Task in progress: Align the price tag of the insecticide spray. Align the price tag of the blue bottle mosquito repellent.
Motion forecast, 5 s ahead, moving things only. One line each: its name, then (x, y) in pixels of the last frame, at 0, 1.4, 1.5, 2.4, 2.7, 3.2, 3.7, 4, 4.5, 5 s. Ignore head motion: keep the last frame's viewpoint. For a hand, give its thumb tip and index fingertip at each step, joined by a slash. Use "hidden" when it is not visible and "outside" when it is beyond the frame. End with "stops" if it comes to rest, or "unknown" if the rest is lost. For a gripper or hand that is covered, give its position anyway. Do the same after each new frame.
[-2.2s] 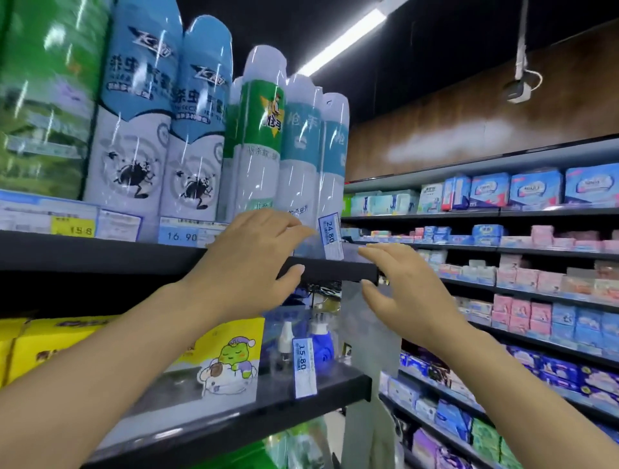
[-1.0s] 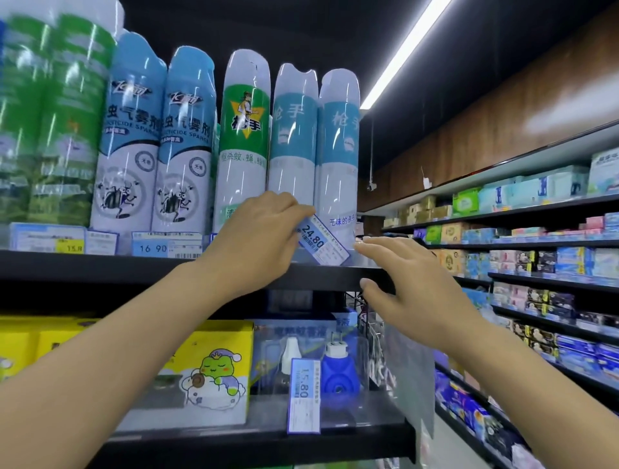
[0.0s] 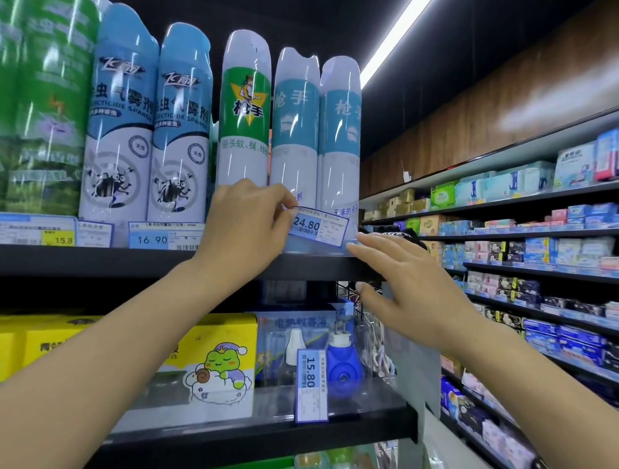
blue 24.80 price tag: (318, 226) (325, 243) (326, 238) stops
blue 15.80 price tag: (311, 385) (311, 385) (311, 385) (311, 385) (312, 384) (318, 385) (337, 386) (340, 383) (345, 363) (328, 375)
left hand: (292, 207)/(292, 204) (294, 237)/(299, 229) (295, 242)/(299, 226) (245, 438)/(252, 411) (257, 426)/(256, 400) (267, 418)/(265, 397) (267, 409)/(269, 398) (281, 409)/(284, 397) (289, 414)/(284, 395) (289, 417)/(286, 390)
right hand: (359, 285)/(350, 247) (358, 288)/(346, 244) (358, 286)/(347, 244) (322, 423)/(322, 378) (301, 406)/(320, 368) (330, 397)/(324, 355) (349, 399)/(338, 357) (352, 394)/(341, 357) (358, 374)/(346, 343) (350, 373)/(326, 350)

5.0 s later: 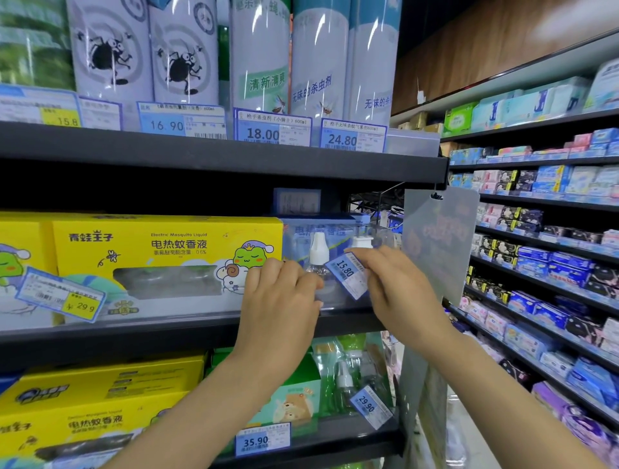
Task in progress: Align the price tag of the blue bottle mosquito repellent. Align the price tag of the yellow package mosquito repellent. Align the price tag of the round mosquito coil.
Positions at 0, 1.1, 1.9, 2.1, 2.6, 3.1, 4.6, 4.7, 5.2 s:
blue 15.80 price tag: (349, 275) (347, 293) (350, 294) (350, 294) (350, 294) (350, 294) hidden hidden hidden
blue and yellow 29.9 price tag: (61, 295) (61, 295) (61, 295) (61, 295) (47, 303) (24, 319) outside hidden hidden
left hand: (314, 309)/(311, 285) (310, 304)/(307, 283) (28, 336)/(33, 306) (7, 332)/(19, 298) (3, 320)/(11, 286) outside/(13, 291) outside outside outside
right hand: (373, 271)/(350, 251) (348, 304)/(332, 281) (132, 341)/(132, 308) (94, 331)/(98, 297) (71, 310)/(77, 280) (41, 315)/(65, 289) outside outside outside

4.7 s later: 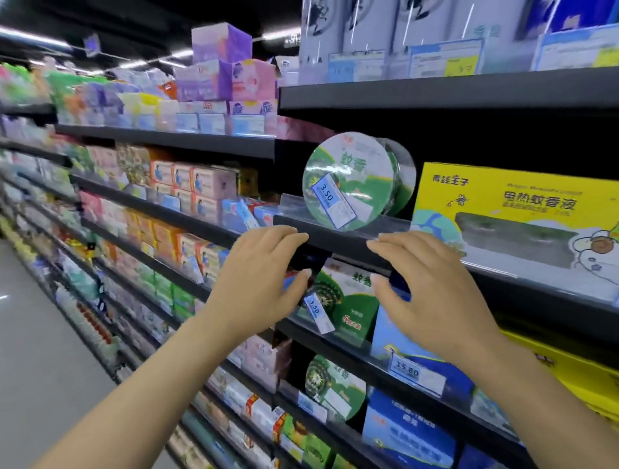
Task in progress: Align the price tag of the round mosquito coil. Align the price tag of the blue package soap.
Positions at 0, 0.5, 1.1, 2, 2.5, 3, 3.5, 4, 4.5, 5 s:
blue 3.50 price tag: (334, 201) (334, 201) (330, 201) (320, 210) (316, 213) (321, 213) stops
blue 11.90 price tag: (247, 215) (247, 215) (247, 215) (247, 215) (247, 215) (247, 215) (247, 215) (247, 215) (245, 223) (251, 232)
left hand: (307, 270)/(301, 239) (300, 215)/(302, 197) (297, 214)/(298, 200) (293, 211)/(300, 186) (290, 211)/(296, 195) (249, 241)/(255, 222) (221, 247)/(226, 231) (225, 223)/(234, 206) (223, 219)/(233, 202) (224, 224)/(234, 213)
right hand: (377, 273)/(372, 245) (336, 221)/(342, 204) (331, 218)/(337, 202) (310, 223)/(320, 206) (303, 226)/(316, 209) (263, 256)/(267, 236) (244, 263)/(250, 246) (240, 243)/(251, 226) (235, 241)/(243, 224) (236, 244)/(243, 228)

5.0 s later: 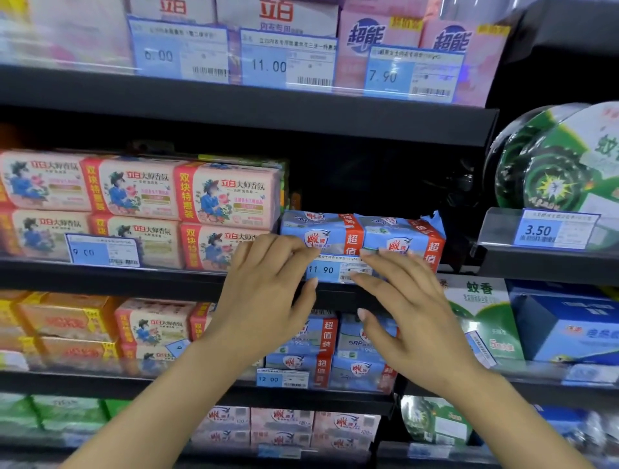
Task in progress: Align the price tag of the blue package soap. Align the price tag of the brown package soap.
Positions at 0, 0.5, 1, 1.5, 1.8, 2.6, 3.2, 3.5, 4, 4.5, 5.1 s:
left hand: (311, 275)/(311, 248) (288, 285)/(294, 254) (186, 313)/(185, 276) (29, 303)/(32, 268) outside outside outside outside outside outside outside
right hand: (361, 306)/(351, 273) (350, 300)/(343, 267) (282, 306)/(269, 274) (145, 299)/(132, 270) (6, 291)/(5, 261) outside outside outside outside outside outside

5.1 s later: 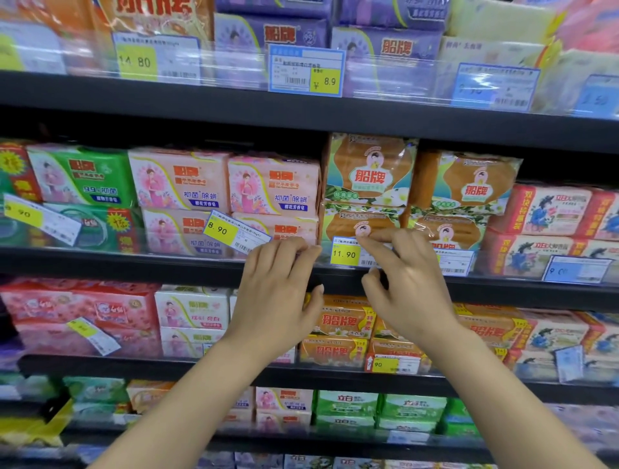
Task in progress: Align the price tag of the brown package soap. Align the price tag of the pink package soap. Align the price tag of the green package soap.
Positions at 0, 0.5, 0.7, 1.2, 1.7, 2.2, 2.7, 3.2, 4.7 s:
yellow 8.90 price tag: (237, 234) (237, 234) (237, 234) (237, 234) (233, 235) (225, 247) (233, 249) stops
yellow 8.90 price tag: (43, 219) (43, 219) (43, 219) (43, 219) (43, 219) (43, 219) (43, 219) (43, 219) (55, 225)
left hand: (318, 283)/(311, 252) (308, 281)/(301, 251) (275, 274)/(268, 245) (198, 263)/(188, 234) (165, 258)/(165, 238) (160, 262)/(165, 241) (148, 269)/(154, 243) outside outside
right hand: (373, 264)/(363, 235) (364, 269)/(354, 240) (346, 267)/(340, 241) (265, 263)/(254, 240) (230, 256)/(228, 237) (216, 267)/(216, 242) (204, 268)/(200, 241) (128, 267)/(121, 242) (16, 250)/(30, 227)

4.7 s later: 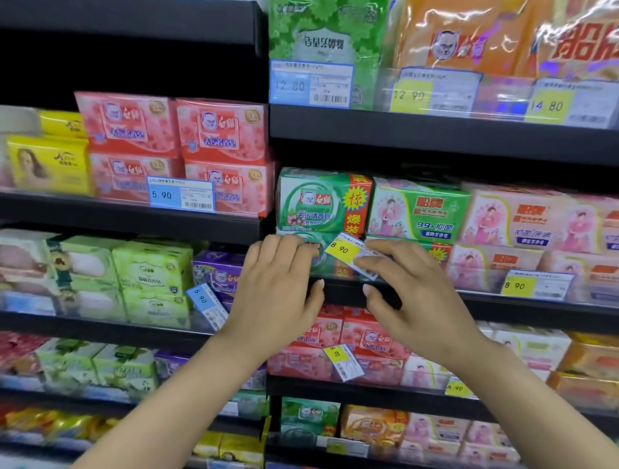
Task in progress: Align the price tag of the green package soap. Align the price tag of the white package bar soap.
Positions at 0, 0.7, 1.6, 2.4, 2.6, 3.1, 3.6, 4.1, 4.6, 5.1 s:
yellow 8.90 price tag: (355, 255) (347, 260) (343, 267) (343, 267) (343, 267) hidden hidden hidden hidden hidden
left hand: (318, 279)/(308, 255) (318, 285)/(314, 245) (252, 246)/(248, 211) (45, 268)/(40, 222) outside outside outside outside outside outside
right hand: (367, 284)/(358, 259) (359, 296)/(355, 290) (329, 264)/(315, 236) (167, 248)/(146, 223) (86, 249)/(64, 220) outside outside outside outside outside

